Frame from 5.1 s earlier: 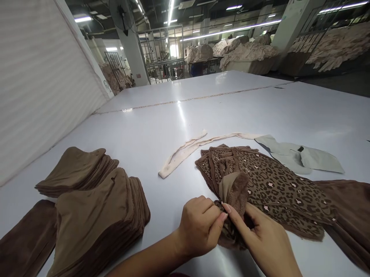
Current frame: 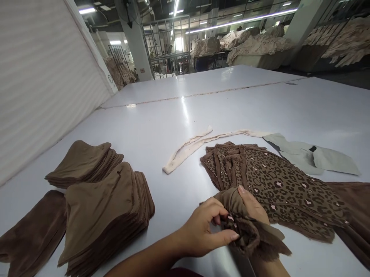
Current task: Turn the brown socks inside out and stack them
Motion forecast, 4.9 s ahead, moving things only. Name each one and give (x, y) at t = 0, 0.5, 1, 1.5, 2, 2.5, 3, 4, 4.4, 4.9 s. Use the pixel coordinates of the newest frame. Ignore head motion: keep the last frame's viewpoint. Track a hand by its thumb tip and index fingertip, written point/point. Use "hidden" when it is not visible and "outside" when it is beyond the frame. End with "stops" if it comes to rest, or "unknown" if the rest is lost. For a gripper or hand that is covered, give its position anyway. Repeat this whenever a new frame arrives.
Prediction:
brown sock with leopard-print lining: (246, 225) (237, 223) (241, 220) (222, 205) (213, 202) (214, 211) (213, 200) (213, 199) (209, 204) (213, 211)
left hand: (234, 234)/(229, 222) (235, 243)/(229, 229) (236, 250)/(230, 237) (206, 209)/(207, 205) (205, 212)/(209, 210) (209, 225)/(207, 217) (207, 222)/(209, 215) (208, 218)/(210, 207) (202, 201)/(199, 201) (206, 201)/(205, 188)
right hand: (238, 185)/(238, 200) (235, 187)/(235, 202) (241, 183)/(238, 198) (229, 212)/(225, 211) (220, 215)/(218, 213) (221, 223)/(220, 228) (218, 217)/(222, 221) (216, 203)/(219, 207) (220, 212)/(214, 207) (217, 217)/(225, 219)

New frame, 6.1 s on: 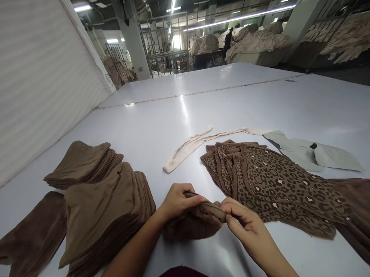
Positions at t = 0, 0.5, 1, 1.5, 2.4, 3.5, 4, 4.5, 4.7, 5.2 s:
brown sock with leopard-print lining: (197, 219) (215, 213) (205, 232) (212, 195) (217, 244) (213, 246) (213, 236) (226, 224) (233, 225) (213, 201)
left hand: (206, 197)/(192, 201) (225, 219)/(207, 224) (201, 214)/(203, 222) (220, 214)/(213, 216) (221, 236)/(203, 237) (215, 236)/(215, 237) (216, 212)/(215, 224) (216, 206)/(213, 198) (224, 215)/(218, 206) (214, 204)/(213, 196)
right hand: (220, 212)/(223, 225) (226, 207)/(224, 215) (224, 205)/(220, 206) (227, 208)/(226, 215) (237, 214)/(229, 215) (224, 224)/(223, 224) (222, 219)/(216, 221) (242, 209)/(227, 214) (245, 198)/(229, 196) (227, 201)/(220, 191)

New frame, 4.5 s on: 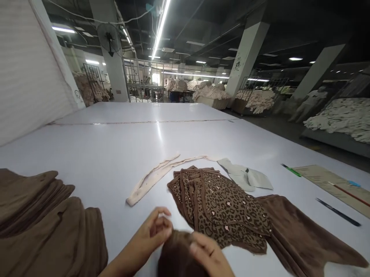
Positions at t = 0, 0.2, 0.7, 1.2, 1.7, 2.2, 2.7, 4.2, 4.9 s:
brown sock with leopard-print lining: (179, 255) (186, 254) (171, 230) (169, 242) (173, 232) (182, 226) (168, 260) (166, 241) (176, 238)
left hand: (171, 236)/(171, 228) (178, 244)/(175, 236) (171, 234)/(171, 225) (154, 210)/(156, 217) (166, 227)/(164, 233) (173, 233)/(173, 236) (176, 236)/(173, 246) (156, 233)/(165, 232) (171, 235)/(163, 234)
right hand: (193, 235)/(182, 244) (196, 222)/(185, 222) (182, 228)/(179, 218) (196, 220)/(194, 214) (188, 219)/(186, 222) (188, 237)/(183, 245) (185, 240)/(183, 241) (175, 238)/(169, 223) (181, 240)/(180, 213)

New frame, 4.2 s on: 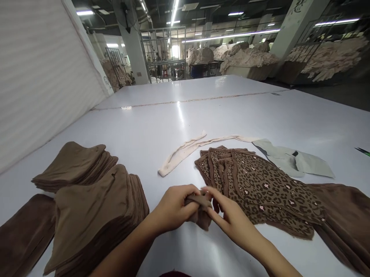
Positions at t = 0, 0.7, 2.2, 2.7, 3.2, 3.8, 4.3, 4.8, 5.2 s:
brown sock with leopard-print lining: (200, 209) (210, 208) hidden (210, 235) (197, 230) (202, 237) (201, 238) (200, 236) (204, 231)
left hand: (191, 201)/(200, 202) (204, 205)/(197, 203) (176, 196)/(173, 201) (176, 198)/(173, 218) (203, 206)/(204, 207) (205, 206)/(199, 216) (207, 210)/(204, 216) (206, 206)/(203, 218) (213, 212)/(207, 216)
right hand: (209, 208)/(202, 195) (215, 211)/(213, 188) unknown

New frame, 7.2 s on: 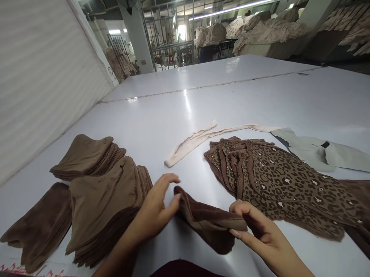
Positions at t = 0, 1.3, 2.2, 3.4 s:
brown sock with leopard-print lining: (208, 222) (229, 214) (193, 193) (202, 199)
left hand: (179, 196)/(182, 182) (183, 171)/(183, 179) (213, 223)/(211, 223) (219, 221)/(217, 221)
right hand: (235, 224)/(236, 221) (270, 188)/(257, 183) (218, 215)/(218, 227) (221, 214)/(216, 209)

